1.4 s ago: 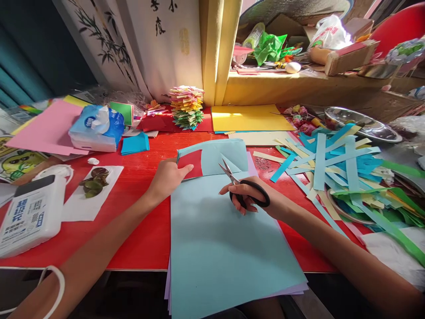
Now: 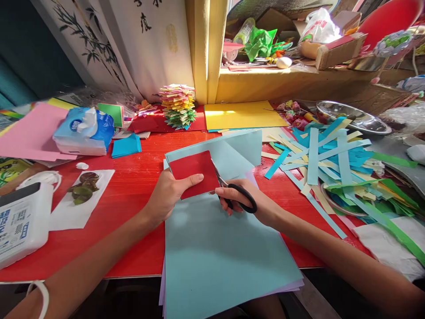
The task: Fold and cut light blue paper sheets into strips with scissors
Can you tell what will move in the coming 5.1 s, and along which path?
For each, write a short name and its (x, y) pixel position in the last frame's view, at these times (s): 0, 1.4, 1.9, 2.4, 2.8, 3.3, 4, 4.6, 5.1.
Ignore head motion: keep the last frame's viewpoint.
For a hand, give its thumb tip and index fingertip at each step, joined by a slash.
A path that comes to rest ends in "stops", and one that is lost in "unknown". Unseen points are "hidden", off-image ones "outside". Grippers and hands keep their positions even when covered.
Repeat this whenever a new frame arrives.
black-handled scissors: (228, 189) (243, 198) (230, 192) stops
red square paper template: (195, 174) hidden (198, 180) (198, 179) (198, 179) (199, 179) stops
right hand: (213, 190)/(223, 206) (232, 206)/(227, 217) (217, 197)/(223, 217) (213, 197)/(226, 208) (212, 197)/(227, 206) (213, 197)/(228, 207) (211, 194)/(226, 208) (211, 195)/(228, 209) (215, 188)/(224, 210)

